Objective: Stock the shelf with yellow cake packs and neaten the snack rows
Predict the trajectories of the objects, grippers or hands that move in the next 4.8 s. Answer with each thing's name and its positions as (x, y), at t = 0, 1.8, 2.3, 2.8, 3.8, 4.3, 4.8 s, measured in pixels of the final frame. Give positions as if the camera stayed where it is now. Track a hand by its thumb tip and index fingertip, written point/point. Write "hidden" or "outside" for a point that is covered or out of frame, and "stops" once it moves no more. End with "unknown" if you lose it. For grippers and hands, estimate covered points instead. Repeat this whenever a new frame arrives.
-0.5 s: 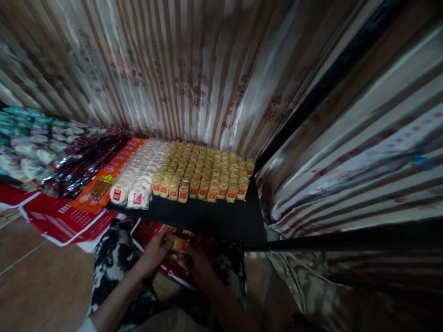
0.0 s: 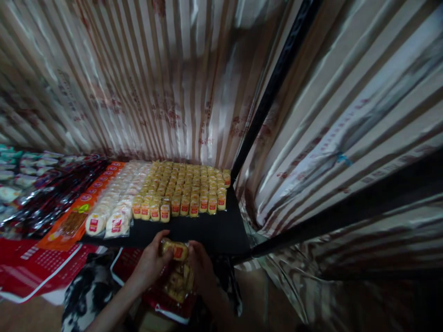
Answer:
yellow cake pack with red label: (176, 251) hidden hidden (227, 181) stops
left hand: (171, 248)/(170, 233) (237, 176)/(234, 173) (238, 175)/(236, 172) (197, 253)/(207, 251) unknown
right hand: (195, 243)/(194, 238) (233, 187)/(229, 187) (235, 187)/(229, 187) (231, 207)/(228, 200) unknown

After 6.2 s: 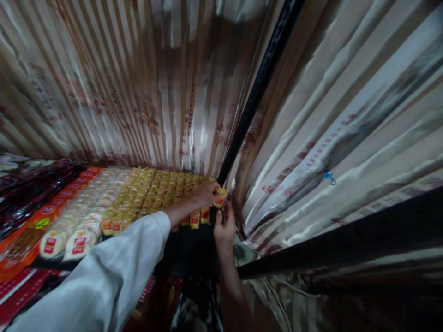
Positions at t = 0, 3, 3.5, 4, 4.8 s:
yellow cake pack with red label: hidden hidden (132, 302) (129, 300) (202, 226)

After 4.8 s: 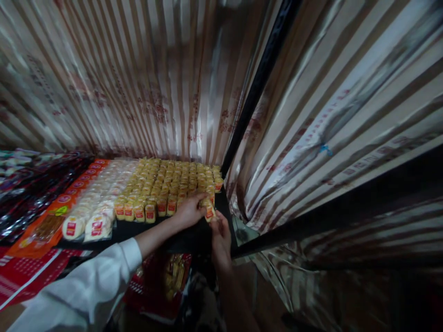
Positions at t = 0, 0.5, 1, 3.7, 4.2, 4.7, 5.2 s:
yellow cake pack with red label: (208, 209) (225, 184) (223, 183) (218, 186) stops
left hand: (204, 209)/(209, 197) (224, 184)/(228, 177) (221, 187)/(223, 185) (157, 254)/(155, 251) unknown
right hand: (213, 217)/(215, 211) (227, 202)/(231, 195) (221, 197)/(221, 191) unknown

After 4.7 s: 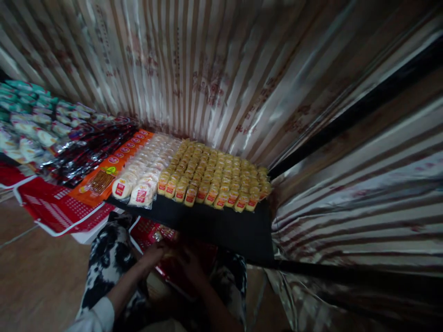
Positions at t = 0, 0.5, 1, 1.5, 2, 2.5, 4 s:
yellow cake pack with red label: hidden (189, 248) (222, 232) (249, 222) (274, 202) (270, 198) (262, 201)
left hand: (169, 248)/(170, 252) (188, 238)/(186, 252) (226, 245)/(218, 239) (256, 225)/(257, 210) (279, 202)/(280, 194) (275, 202)/(276, 199) (235, 249)/(246, 248)

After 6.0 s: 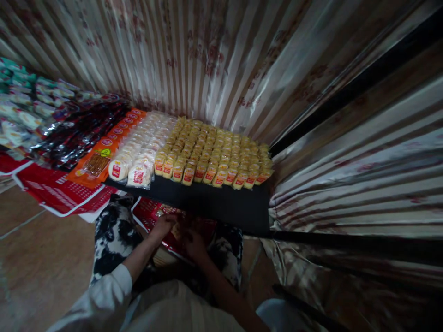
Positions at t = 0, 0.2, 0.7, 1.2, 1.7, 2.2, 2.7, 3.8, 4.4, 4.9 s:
yellow cake pack with red label: (176, 230) (173, 231) (184, 228) (206, 223) (224, 221) (248, 197) (258, 180) (266, 174) stops
left hand: (177, 221)/(177, 220) (172, 223)/(171, 220) (179, 223)/(179, 222) (201, 230)/(205, 232) (236, 229)/(230, 219) (254, 199)/(253, 190) (276, 164)/(275, 158) (281, 157)/(284, 152) (287, 162)/(283, 158) (284, 163)/(281, 157)
right hand: (182, 236)/(177, 229) (187, 240)/(179, 231) (199, 243)/(192, 226) (216, 227)/(215, 213) (234, 224)/(234, 212) (267, 213)/(264, 201) (270, 182)/(275, 178) (259, 180)/(269, 175) stops

